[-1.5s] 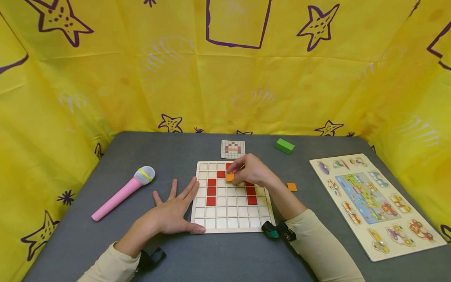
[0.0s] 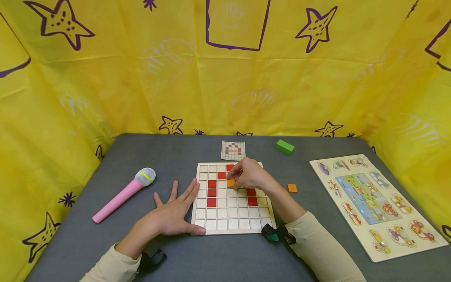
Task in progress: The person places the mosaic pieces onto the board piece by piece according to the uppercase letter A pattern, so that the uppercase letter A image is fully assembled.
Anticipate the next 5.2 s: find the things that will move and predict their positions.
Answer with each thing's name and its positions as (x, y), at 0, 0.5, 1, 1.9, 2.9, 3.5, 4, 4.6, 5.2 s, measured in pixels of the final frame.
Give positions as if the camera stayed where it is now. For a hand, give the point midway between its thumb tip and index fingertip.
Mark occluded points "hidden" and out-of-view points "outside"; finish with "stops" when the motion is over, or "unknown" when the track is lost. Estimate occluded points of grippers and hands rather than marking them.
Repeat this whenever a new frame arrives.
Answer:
right hand: (229, 186) (228, 186) (229, 184) (270, 178) (290, 186) (290, 188) (291, 191) (290, 190) (288, 187)

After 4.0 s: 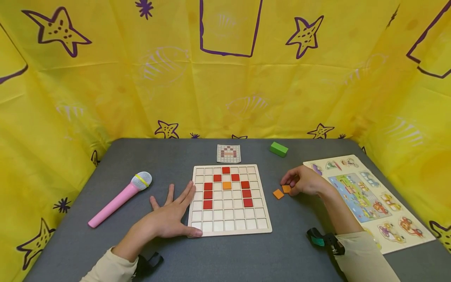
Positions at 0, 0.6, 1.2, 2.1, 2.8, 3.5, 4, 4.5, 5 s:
orange square mosaic tile: (286, 189) (285, 188) (284, 185) (270, 182) (248, 180) (231, 185) (229, 188) (228, 191) (228, 192)
right hand: (285, 192) (284, 190) (282, 187) (268, 184) (246, 183) (229, 189) (227, 191) (226, 195) (226, 196)

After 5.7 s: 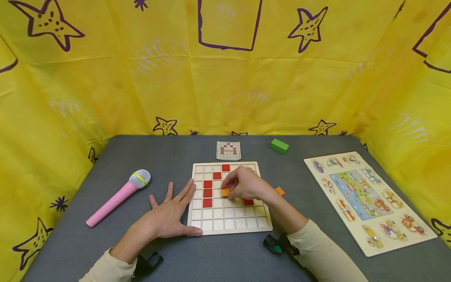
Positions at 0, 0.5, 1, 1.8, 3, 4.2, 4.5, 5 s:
orange square mosaic tile: hidden hidden hidden (226, 183) (226, 184) (227, 191) stops
right hand: (223, 196) (218, 196) (215, 196) (223, 185) (225, 186) (224, 193) (225, 195) (230, 192)

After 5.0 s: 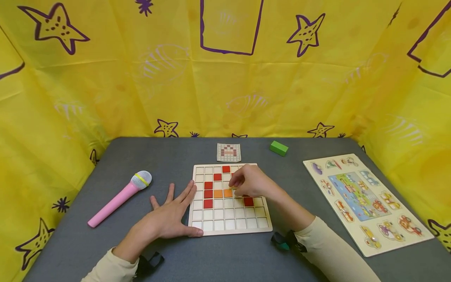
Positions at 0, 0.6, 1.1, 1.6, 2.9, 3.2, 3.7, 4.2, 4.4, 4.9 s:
orange square mosaic tile: (280, 192) (280, 192) (280, 192) (279, 192) (269, 186) (257, 184) (242, 188) (238, 190) stops
right hand: (231, 193) (256, 190) (273, 189) (279, 193) (269, 188) (255, 187) (241, 191) (237, 194) stops

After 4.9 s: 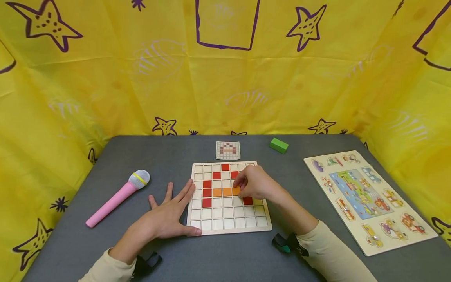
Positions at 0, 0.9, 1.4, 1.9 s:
right hand: (234, 195) (237, 186) (268, 170) (280, 161)

